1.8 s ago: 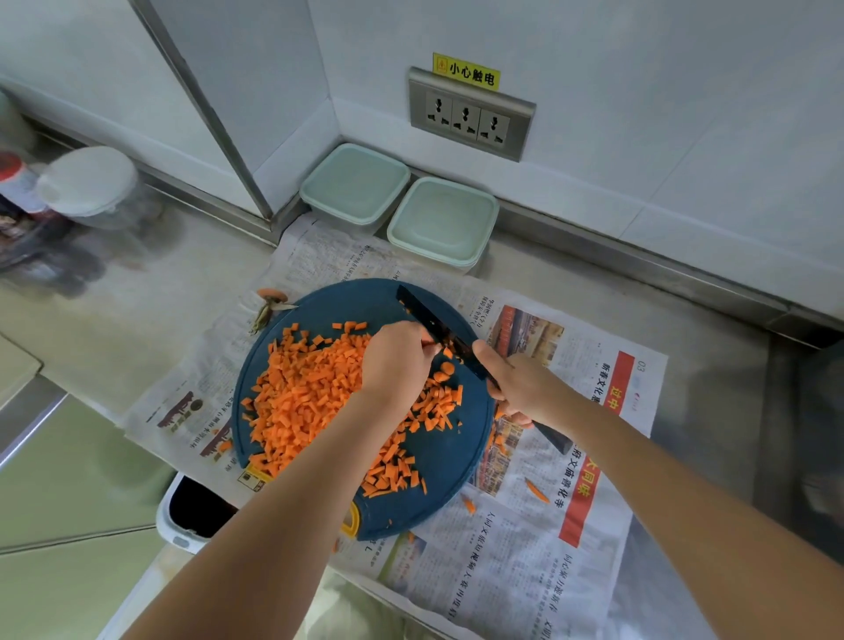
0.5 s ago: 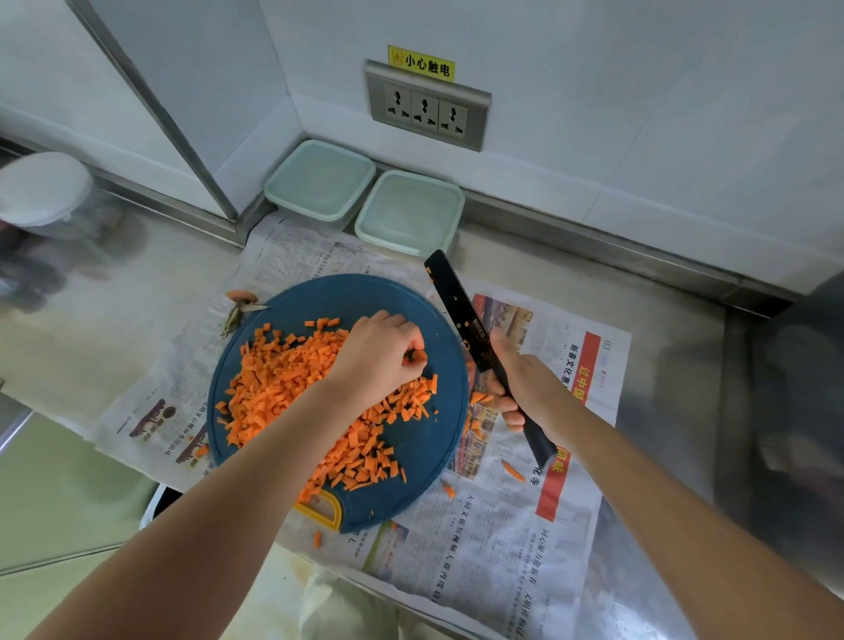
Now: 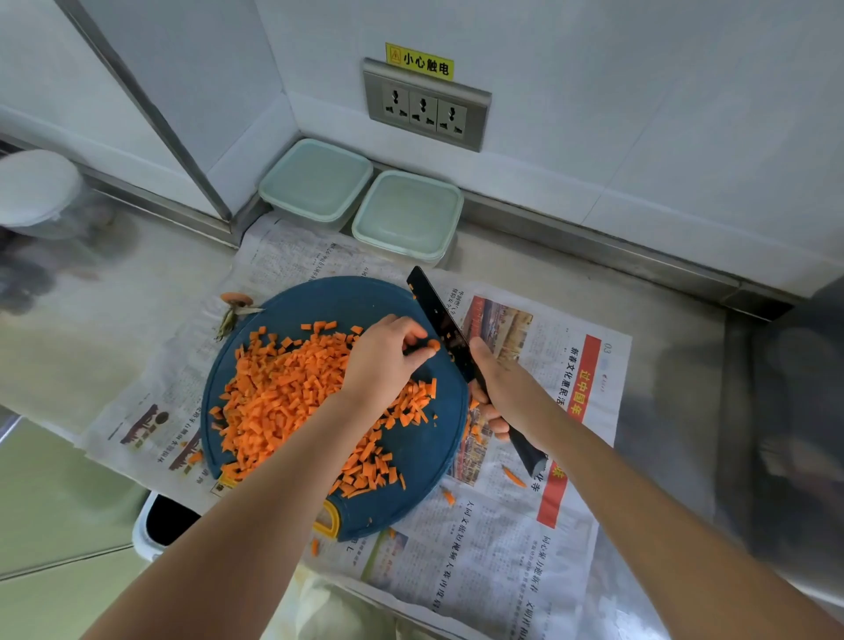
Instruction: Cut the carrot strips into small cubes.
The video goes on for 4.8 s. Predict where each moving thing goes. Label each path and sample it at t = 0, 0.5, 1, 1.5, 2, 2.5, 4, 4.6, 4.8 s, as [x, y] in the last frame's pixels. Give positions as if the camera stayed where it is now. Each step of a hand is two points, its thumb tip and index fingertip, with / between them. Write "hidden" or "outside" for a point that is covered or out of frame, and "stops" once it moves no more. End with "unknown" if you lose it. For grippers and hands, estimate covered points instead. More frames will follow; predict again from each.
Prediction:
black kitchen knife: [467, 364] [460, 368] [439, 348] [469, 361] [456, 362] [466, 363] [448, 366] [457, 368] [449, 376]
left hand: [432, 348]/[421, 340] [428, 348]/[424, 342] [426, 348]/[420, 343] [429, 344]/[421, 333] [433, 339]/[422, 336] [424, 349]/[420, 331] [412, 324]/[391, 286] [348, 338]/[328, 275] [402, 385]/[407, 308]
right hand: [467, 336]/[487, 391] [460, 346]/[483, 401] [451, 347]/[469, 398] [466, 332]/[485, 393] [461, 344]/[480, 403] [463, 334]/[481, 392] [444, 334]/[452, 391] [454, 330]/[469, 395] [446, 337]/[457, 404]

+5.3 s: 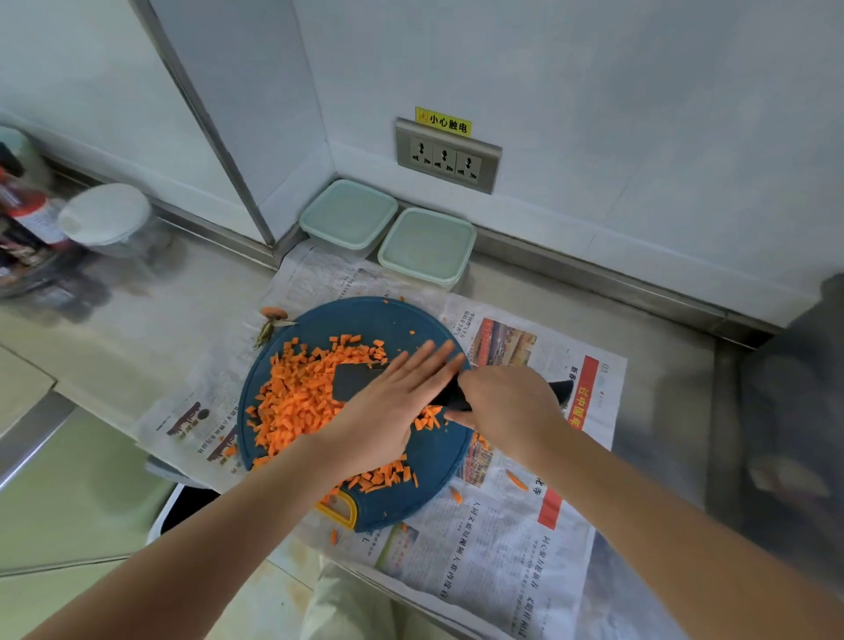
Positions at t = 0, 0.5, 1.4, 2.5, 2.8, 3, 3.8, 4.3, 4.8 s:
black kitchen knife: [448, 392] [487, 387] [502, 375] [560, 407] [568, 399] [571, 406] [559, 402] [551, 403] [510, 413]
thin carrot strip: [517, 480] [517, 480] [517, 480] [479, 443] [497, 410] [499, 408] [446, 371] stops
left hand: [410, 404]/[451, 345] [357, 385]/[381, 321] [411, 393]/[407, 343] [481, 453]/[474, 442] [503, 409]/[497, 407] [501, 406]/[500, 404] [466, 425]/[470, 396] [465, 485]/[456, 479] [441, 374]/[429, 357]
right hand: [440, 402]/[468, 389] [482, 400]/[502, 399] [498, 364]/[508, 417] [559, 390]/[564, 447] [567, 382]/[572, 441] [570, 390]/[578, 449] [557, 388]/[563, 444] [549, 390]/[554, 446] [506, 401]/[515, 454]

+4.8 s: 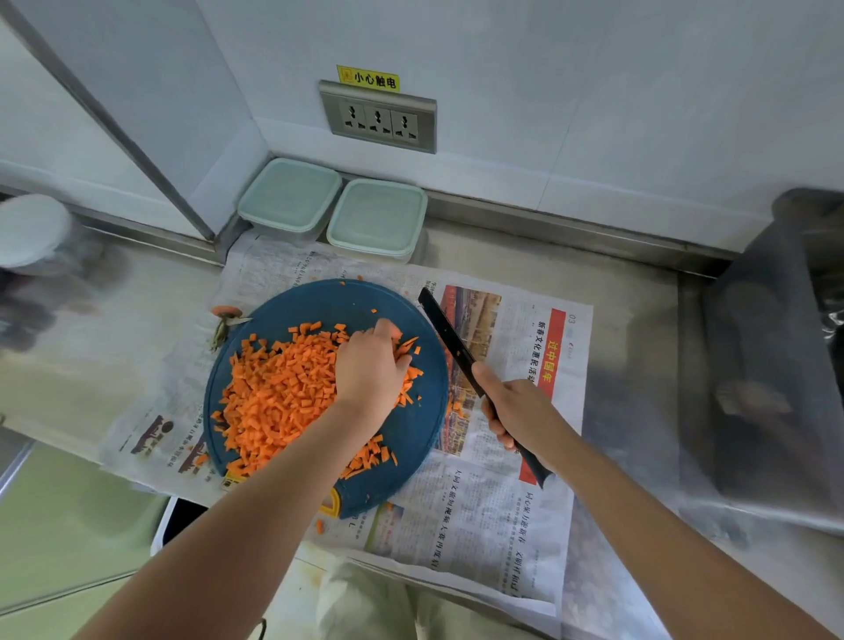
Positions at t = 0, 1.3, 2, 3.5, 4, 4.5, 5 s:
black kitchen knife: [477, 379] [474, 372] [452, 360] [447, 363] [450, 360] [420, 347] [421, 348]
left hand: [407, 349]/[393, 334] [417, 335]/[410, 331] [409, 341]/[402, 326] [398, 339]/[386, 340] [400, 339]/[387, 341] [387, 345]/[387, 349] [297, 343]/[306, 313]
right hand: [472, 367]/[487, 418] [471, 359]/[483, 410] [452, 344]/[468, 396] [452, 350]/[472, 394] [445, 341]/[479, 383] [427, 342]/[465, 386] [423, 342]/[456, 390]

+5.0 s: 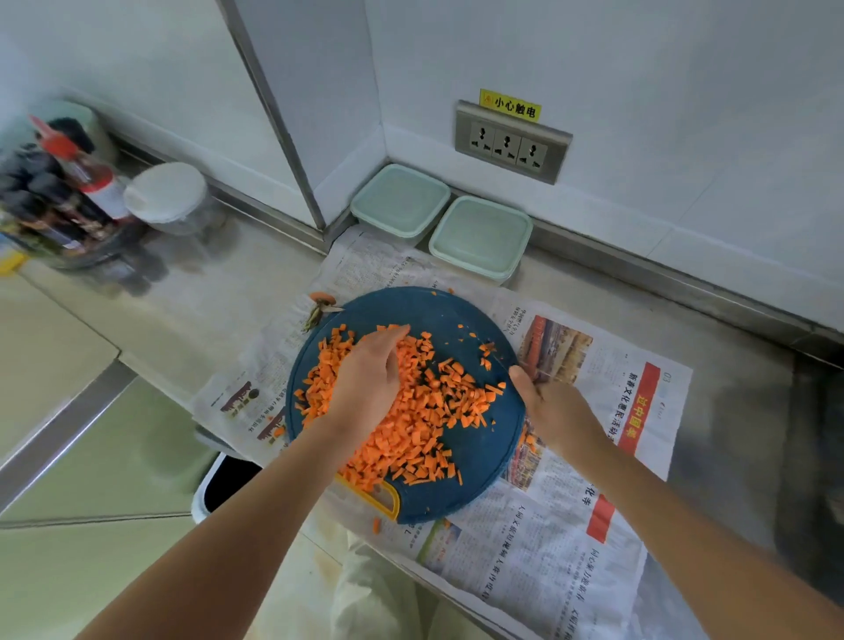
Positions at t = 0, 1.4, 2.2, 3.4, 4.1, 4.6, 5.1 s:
black kitchen knife: [508, 375] [452, 507] [431, 470] [489, 408] [502, 386] [537, 375] [625, 345]
pile of diced carrot: [400, 409] [400, 409] [374, 393] [397, 392] stops
left hand: [390, 345]/[402, 318] [324, 374]/[300, 342] [317, 392]/[306, 366] [420, 316]/[407, 278] [454, 389]/[505, 326] [390, 347]/[407, 294] [409, 279]/[413, 281]
right hand: [511, 370]/[535, 426] [454, 485]/[521, 518] [431, 448]/[484, 491] [488, 365]/[510, 426] [485, 397]/[513, 391] [526, 391]/[547, 394] [603, 362]/[627, 377]

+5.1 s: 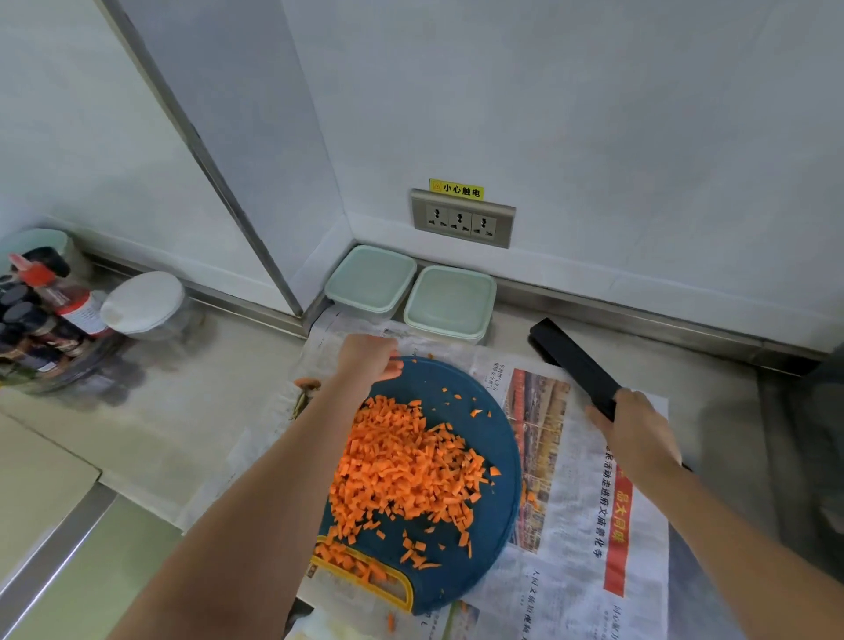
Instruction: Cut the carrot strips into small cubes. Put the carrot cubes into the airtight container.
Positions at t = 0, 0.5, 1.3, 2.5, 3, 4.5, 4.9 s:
black kitchen knife: [601, 387] [602, 371] [587, 373] stops
round blue cutting board: [405, 480] [405, 480] [405, 480] [405, 480] [405, 480] [402, 455] [405, 409]
pile of diced carrot: [400, 468] [400, 468] [400, 468] [400, 468] [400, 468] [382, 449] [385, 402]
clear square plastic container: [450, 313] [448, 308] [422, 435] [514, 505] [573, 569] stops
pale green square lid: [450, 301] [450, 297] [459, 430] [629, 459] [635, 414] [624, 405] [624, 405]
left hand: [392, 351]/[395, 353] [425, 312]/[421, 315] [443, 431]/[478, 409] [495, 448]/[541, 483] [520, 533]/[535, 514] [297, 403]/[318, 427] [292, 379]/[324, 389]
right hand: [587, 404]/[611, 414] [588, 385]/[612, 366] [415, 515]/[450, 409] [655, 503]/[645, 490] [659, 463]/[652, 455] [533, 442]/[525, 444] [572, 457]/[581, 450]

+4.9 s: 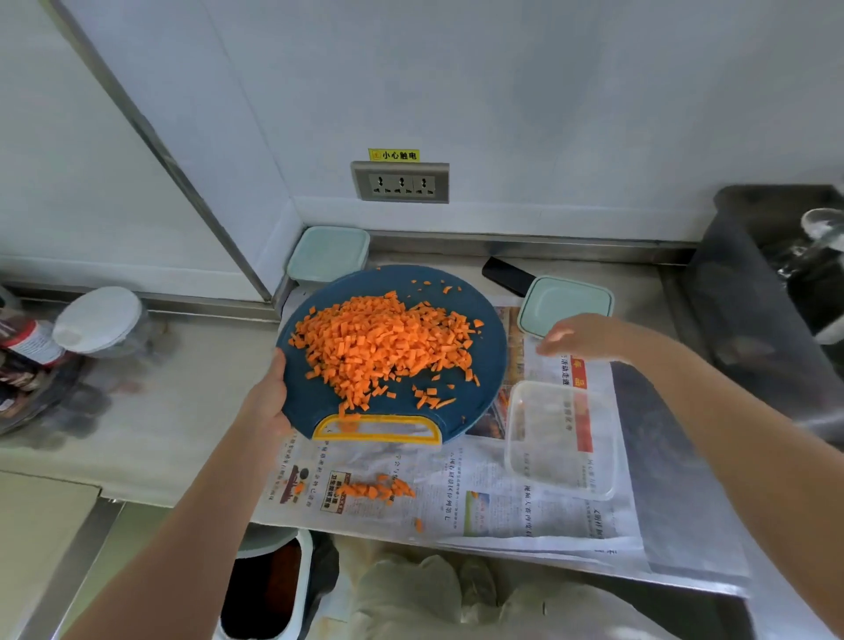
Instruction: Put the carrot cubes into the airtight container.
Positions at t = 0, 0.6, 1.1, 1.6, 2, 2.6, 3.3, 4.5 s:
black kitchen knife: [520, 281] [520, 281] [520, 281] [520, 281] [558, 285] [598, 290] [519, 417] [525, 378]
round blue cutting board: [392, 354] [383, 329] [378, 346] [360, 348] [344, 352] [348, 362] [337, 362] [322, 385]
pile of diced carrot: [377, 342] [365, 318] [363, 337] [344, 342] [327, 349] [331, 354] [316, 352] [302, 377]
clear square plastic container: [559, 437] [498, 382] [488, 350] [474, 354] stops
pale green square lid: [566, 309] [566, 309] [566, 309] [563, 303] [479, 280] stops
left hand: [283, 349]/[312, 357] [267, 319]/[305, 327] [268, 344]/[299, 349] [248, 346]/[281, 355] [234, 355]/[270, 364] [237, 371]/[275, 377] [218, 383]/[257, 388] [194, 413]/[235, 413]
right hand: [537, 353]/[542, 350] [528, 361]/[521, 368] [486, 338]/[486, 335] [585, 318]/[601, 324] [565, 302]/[556, 292] [616, 329]/[630, 330] [535, 418]/[555, 423] [562, 398]/[565, 399]

